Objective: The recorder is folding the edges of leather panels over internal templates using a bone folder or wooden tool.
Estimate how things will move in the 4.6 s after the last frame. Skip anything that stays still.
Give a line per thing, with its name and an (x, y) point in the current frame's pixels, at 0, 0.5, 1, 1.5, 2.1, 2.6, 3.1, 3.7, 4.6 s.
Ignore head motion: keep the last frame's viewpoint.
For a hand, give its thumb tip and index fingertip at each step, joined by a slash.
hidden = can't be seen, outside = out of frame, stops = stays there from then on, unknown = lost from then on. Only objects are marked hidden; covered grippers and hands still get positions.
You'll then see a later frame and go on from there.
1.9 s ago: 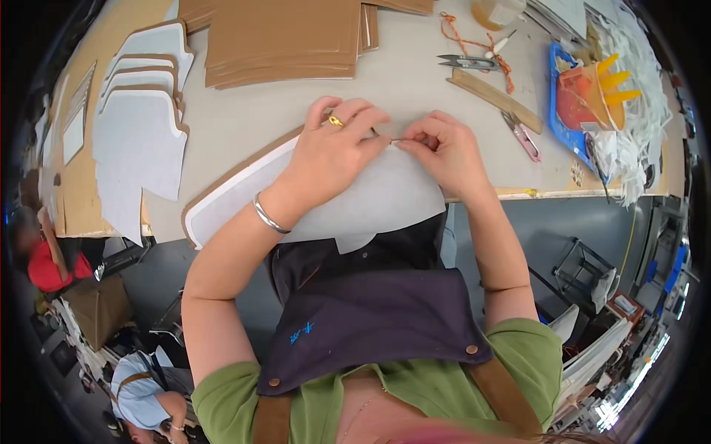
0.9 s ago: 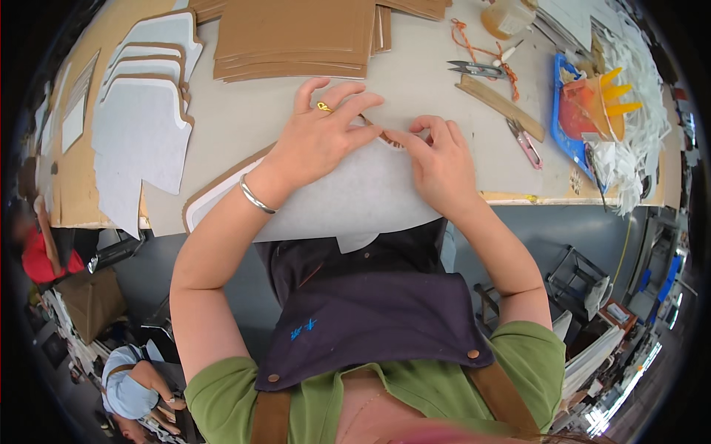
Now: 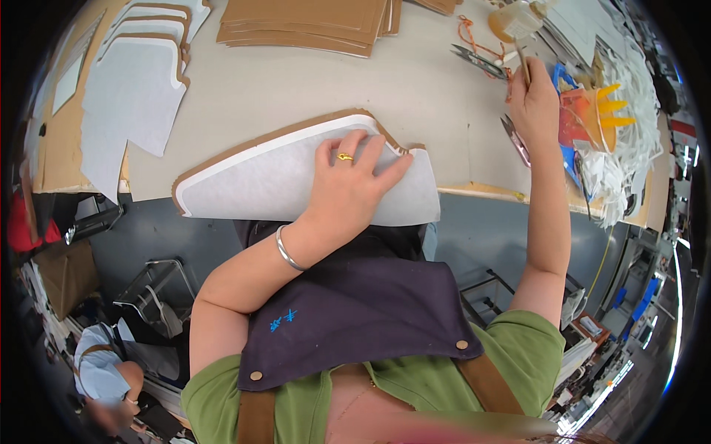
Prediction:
brown leather panel with white backing: (311, 178) (309, 188) (309, 187) (306, 187) (305, 190) (304, 194) (300, 196) (294, 195) (313, 178)
flat wooden folding tool: (524, 80) (455, 141) (455, 127) (441, 101) (401, 65) (373, 64) (337, 74) (281, 87) (381, 79)
left hand: (369, 173)/(398, 150) (362, 181)/(383, 151) (364, 188)/(381, 156) (364, 188)/(379, 160) (367, 194)/(378, 164) (369, 198)/(382, 167) (369, 198)/(384, 164) (376, 191)/(386, 158) (341, 200)/(342, 166)
right hand: (512, 75)/(515, 59) (435, 149)/(431, 126) (431, 155)/(410, 141) (420, 143)/(401, 131) (400, 130)/(391, 126) (383, 131)/(388, 126) (355, 135)/(343, 127) (304, 140)/(304, 140) (384, 136)/(366, 135)

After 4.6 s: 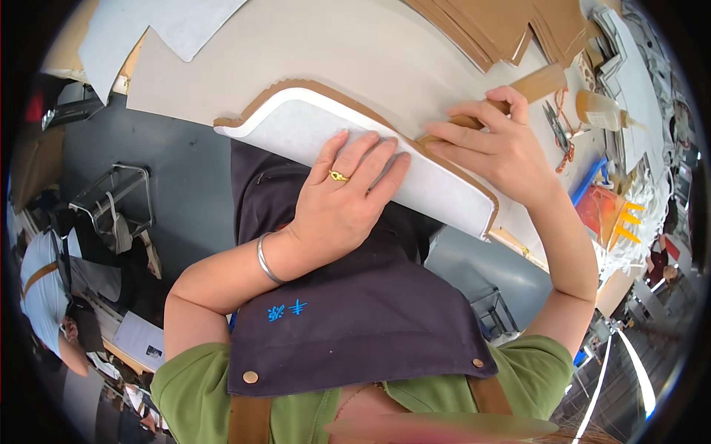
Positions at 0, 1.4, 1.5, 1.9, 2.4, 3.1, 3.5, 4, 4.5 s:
brown leather panel with white backing: (361, 158) (371, 167) (370, 175) (372, 174) (370, 175) (368, 177) stops
flat wooden folding tool: (494, 108) (482, 118) (497, 138) (493, 120) (469, 80) (422, 63) (415, 62) (427, 63) (421, 61)
left hand: (379, 191)/(402, 162) (377, 193)/(395, 156) (388, 200)/(408, 166) (387, 208)/(407, 168) (384, 201)/(405, 168) stops
right hand: (457, 154)/(442, 144) (445, 149)/(427, 136) (458, 165)/(442, 151) (453, 153)/(437, 142) (436, 135)/(425, 130) (418, 137)/(412, 128) (407, 136)/(403, 131) (422, 133)/(425, 129) (404, 115)/(387, 109)

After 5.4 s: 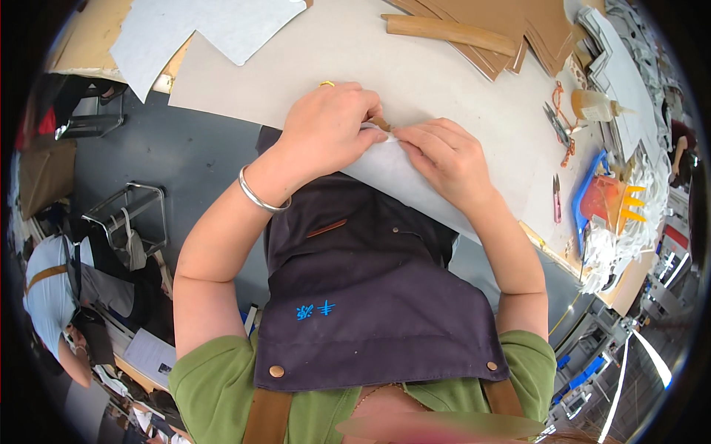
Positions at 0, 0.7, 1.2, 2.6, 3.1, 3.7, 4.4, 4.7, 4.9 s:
brown leather panel with white backing: (402, 172) (409, 168) (414, 155) (400, 149) (396, 148) (413, 158) stops
left hand: (376, 132)/(366, 121) (383, 128)/(373, 120) (408, 112)/(410, 93) (389, 97)/(399, 93) (386, 91)/(394, 89) (400, 107)/(413, 103) (402, 115)/(409, 107) (404, 107)/(419, 102) (398, 106)/(419, 103)
right hand: (406, 144)/(401, 131) (434, 131)/(441, 110) (433, 118)/(440, 100) (430, 119)/(428, 105) (423, 124)/(411, 110) (433, 118)/(430, 102) (448, 124)/(449, 108) stops

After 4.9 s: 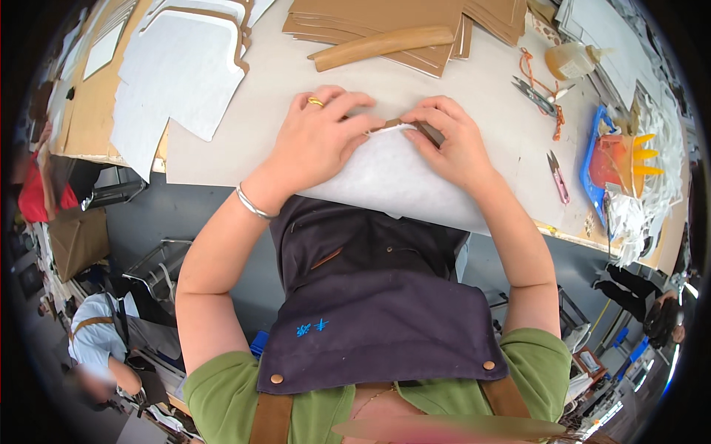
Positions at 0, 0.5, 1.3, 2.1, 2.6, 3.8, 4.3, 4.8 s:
brown leather panel with white backing: (389, 175) (392, 178) (397, 177) (462, 152) (363, 108) (338, 120) (333, 126) (335, 126)
metal thread snips with orange cord: (534, 95) (534, 95) (534, 95) hidden hidden (304, 196) (300, 204) (302, 204)
left hand: (357, 134)/(375, 124) (359, 141)/(378, 130) (367, 145)/(390, 118) (377, 148)/(368, 116) (305, 203)/(302, 192) (302, 207)/(304, 197) (301, 215)/(302, 205) (305, 219)/(303, 206)
right hand: (411, 133)/(409, 120) (409, 133)/(408, 118) (439, 155)/(426, 129) (544, 113)/(557, 87) (536, 99)/(543, 94) (316, 203)/(310, 181) (312, 210)/(309, 190) (313, 211)/(314, 194)

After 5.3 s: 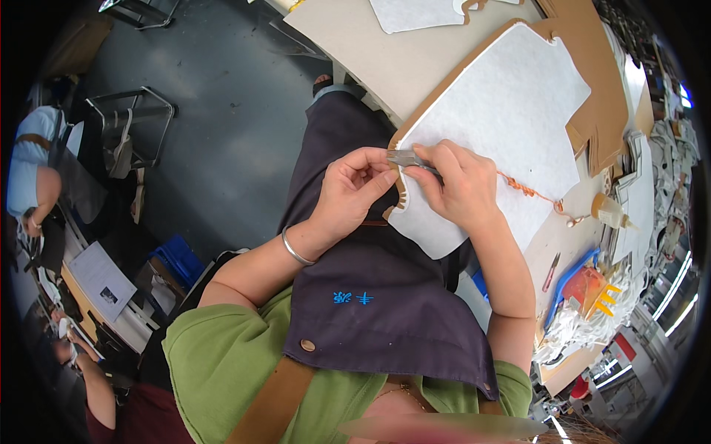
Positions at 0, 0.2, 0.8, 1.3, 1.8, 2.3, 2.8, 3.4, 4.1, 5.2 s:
brown leather panel with white backing: (493, 133) (493, 133) (493, 132) (491, 133) (491, 133) (491, 134) (490, 134) (491, 134) (491, 135) (503, 186)
metal thread snips with orange cord: (413, 161) (413, 161) (416, 159) (414, 163) (415, 161) (414, 162) (413, 164) (420, 163) (412, 160) (479, 168)
left hand: (392, 174)/(396, 160) (393, 176)/(397, 161) (392, 178)/(398, 158) (390, 181)/(396, 163) (389, 181)/(396, 158) (391, 182)/(397, 160) (390, 182)/(396, 159) (391, 184)/(397, 159) (393, 187)/(401, 162) (437, 183)/(435, 182)
right hand: (407, 169)/(422, 156) (406, 170)/(423, 159) (410, 168)/(427, 157) (404, 169)/(422, 161) (411, 168)/(426, 159) (404, 166)/(422, 163) (405, 170)/(422, 163) (409, 165)/(424, 162) (402, 164)/(419, 160) (459, 169)/(474, 160)

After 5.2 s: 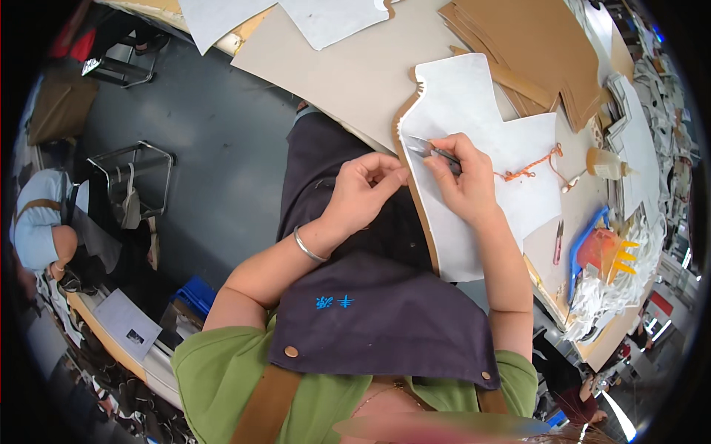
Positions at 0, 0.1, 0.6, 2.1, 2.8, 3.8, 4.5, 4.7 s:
metal thread snips with orange cord: (434, 151) (424, 159) (434, 156) (413, 159) (406, 164) (392, 165) (421, 161) (415, 165)
left hand: (406, 177)/(406, 177) (404, 188)/(403, 188) (394, 160)/(396, 165) (391, 177)/(392, 163) (388, 182)/(390, 168) (374, 179)/(376, 162) (391, 173)/(393, 160) (390, 175)/(392, 164)
right hand: (424, 158)/(438, 145) (416, 166)/(429, 152) (421, 164)/(433, 152) (406, 167)/(421, 155) (399, 171)/(412, 160) (387, 174)/(399, 160) (411, 167)/(425, 159) (407, 172)/(423, 162)

